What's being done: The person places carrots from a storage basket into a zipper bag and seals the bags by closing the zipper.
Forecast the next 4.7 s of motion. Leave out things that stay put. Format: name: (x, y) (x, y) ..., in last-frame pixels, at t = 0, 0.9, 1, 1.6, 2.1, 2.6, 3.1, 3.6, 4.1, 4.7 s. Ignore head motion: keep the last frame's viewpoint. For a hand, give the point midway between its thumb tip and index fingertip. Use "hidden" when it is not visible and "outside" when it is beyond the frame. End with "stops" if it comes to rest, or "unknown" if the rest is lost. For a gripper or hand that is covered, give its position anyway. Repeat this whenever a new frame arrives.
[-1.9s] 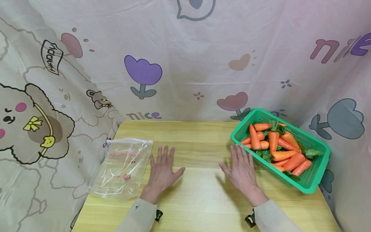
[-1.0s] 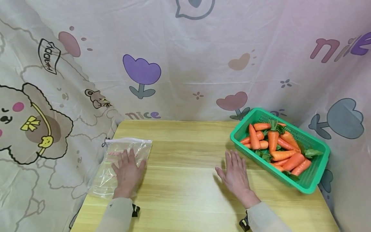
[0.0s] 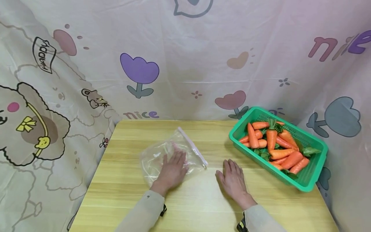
clear plastic zipper bag: (173, 159) (187, 161) (188, 161) (190, 161) (190, 161) (186, 159) (184, 156) (187, 154) (185, 154) (185, 159)
left hand: (182, 161) (185, 163) (185, 162) (200, 156) (212, 155) (205, 153) (194, 146) (182, 144) (176, 139) (186, 146)
right hand: (219, 167) (211, 172) (211, 172) (220, 169) (223, 171) (223, 171) (214, 155) (205, 146) (207, 153) (210, 160)

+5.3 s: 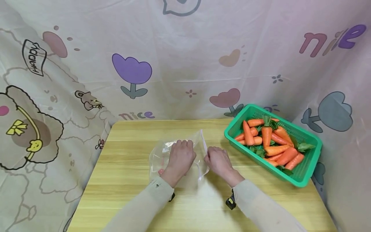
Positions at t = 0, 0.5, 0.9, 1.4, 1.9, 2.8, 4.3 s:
orange carrot with green leaves: (248, 133) (248, 133) (248, 133) (248, 133) (247, 133) (250, 135) (253, 128)
right hand: (206, 159) (208, 158) (210, 151) (246, 132) (247, 137) (256, 141) (262, 134)

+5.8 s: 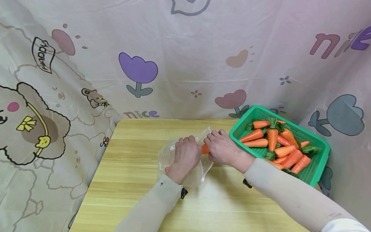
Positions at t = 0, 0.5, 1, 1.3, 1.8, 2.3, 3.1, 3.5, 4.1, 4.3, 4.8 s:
clear plastic zipper bag: (185, 159) (184, 156) (186, 155) (184, 154) (182, 153) (182, 154) (179, 155) stops
orange carrot with green leaves: (203, 150) (202, 154) (203, 154) (199, 151) (197, 150) (196, 151) (193, 151) (194, 151) (193, 152) stops
left hand: (191, 147) (188, 146) (189, 146) (187, 144) (184, 144) (182, 145) stops
right hand: (207, 149) (209, 152) (204, 153) (204, 153) (203, 145) (219, 138) (271, 133) (272, 136) (280, 135) (282, 135) (288, 132)

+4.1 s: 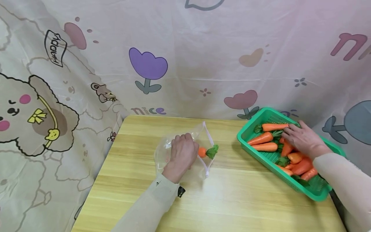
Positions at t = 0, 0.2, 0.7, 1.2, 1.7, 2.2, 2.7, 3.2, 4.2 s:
clear plastic zipper bag: (184, 155) (184, 155) (184, 155) (185, 156) (186, 155) (187, 155) (197, 153) (192, 157) (194, 156)
orange carrot with green leaves: (201, 152) (200, 153) (200, 154) (201, 155) (201, 155) (202, 154) (211, 153) (199, 165) (199, 167)
orange carrot with green leaves: (288, 147) (289, 147) (292, 140) (283, 139) (278, 135) (245, 131) (215, 144) hidden hidden
left hand: (187, 145) (187, 145) (187, 146) (188, 146) (188, 146) (189, 145) (199, 145) (193, 143) (194, 146)
right hand: (291, 139) (293, 139) (301, 137) (294, 139) (285, 137) (257, 133) (221, 141) (222, 136) (221, 162)

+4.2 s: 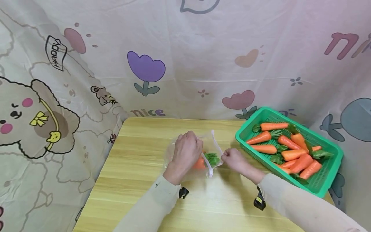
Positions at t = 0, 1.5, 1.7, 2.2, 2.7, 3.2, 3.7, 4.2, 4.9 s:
orange carrot with green leaves: (198, 164) (194, 164) (192, 164) (191, 165) stops
orange carrot with green leaves: (264, 149) (264, 149) (264, 149) (264, 149) (264, 149) (264, 149) (263, 147) (263, 146) (271, 136)
right hand: (219, 160) (222, 149) (220, 149) (234, 144) (267, 139) (271, 147) (270, 149) (273, 148) (288, 142)

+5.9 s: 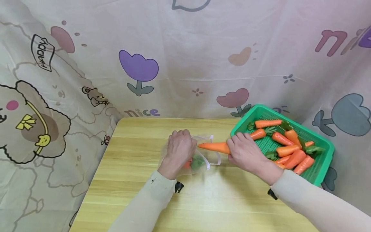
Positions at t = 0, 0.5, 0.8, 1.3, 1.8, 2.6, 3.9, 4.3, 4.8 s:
orange carrot with green leaves: (217, 147) (208, 140) (206, 142) (204, 144) (199, 149) stops
left hand: (184, 142) (191, 144) (192, 144) (192, 143) (188, 141) (186, 143) stops
right hand: (229, 150) (218, 143) (213, 144) (209, 145) (213, 145) (252, 133) (259, 132) stops

